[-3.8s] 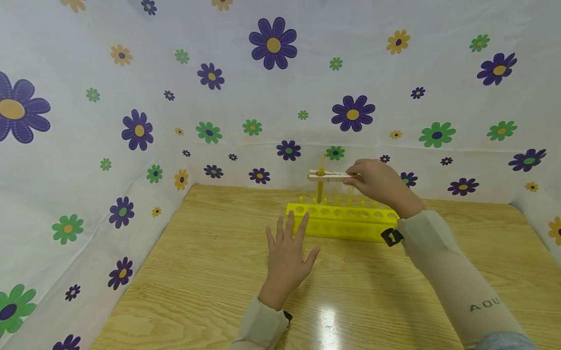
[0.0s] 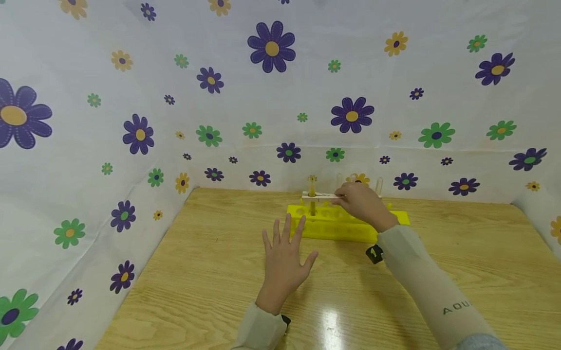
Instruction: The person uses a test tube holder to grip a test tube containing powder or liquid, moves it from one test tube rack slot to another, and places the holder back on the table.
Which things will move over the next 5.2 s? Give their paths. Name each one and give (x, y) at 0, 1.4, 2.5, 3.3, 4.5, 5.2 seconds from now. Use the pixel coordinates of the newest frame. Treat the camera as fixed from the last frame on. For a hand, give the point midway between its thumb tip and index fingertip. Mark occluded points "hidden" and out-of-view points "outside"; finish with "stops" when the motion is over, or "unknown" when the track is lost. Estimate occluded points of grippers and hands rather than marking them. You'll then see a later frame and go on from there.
wooden test tube holder: (328, 196) (327, 204) (326, 206) stops
test tube with yellow contents: (312, 199) (311, 206) (311, 208) stops
right hand: (320, 199) (319, 208) stops

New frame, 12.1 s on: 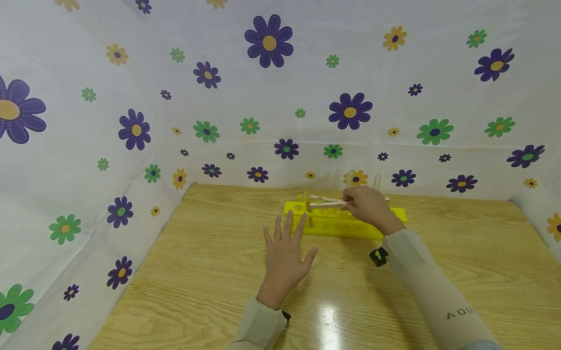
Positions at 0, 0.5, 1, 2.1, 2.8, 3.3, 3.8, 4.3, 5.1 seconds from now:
wooden test tube holder: (335, 202) (337, 203) (338, 203) (339, 202) (343, 204) (348, 205) (358, 208) (371, 209) (393, 208)
right hand: (329, 206) (331, 206) (333, 206) (333, 205) (337, 207) (342, 207) (353, 210) (365, 211) (386, 210)

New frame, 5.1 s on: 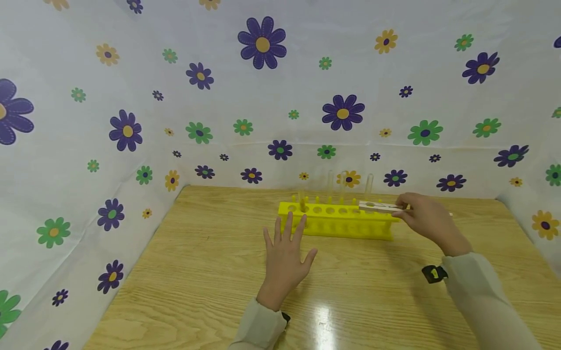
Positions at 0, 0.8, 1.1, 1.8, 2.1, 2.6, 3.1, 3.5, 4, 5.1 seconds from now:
wooden test tube holder: (386, 208) (419, 209) (432, 209) (450, 211) (454, 215) (453, 220) (452, 226) (452, 229) (449, 235) (446, 245)
right hand: (379, 210) (409, 214) (421, 214) (438, 218) (440, 220) (438, 224) (436, 229) (436, 232) (434, 237) (433, 247)

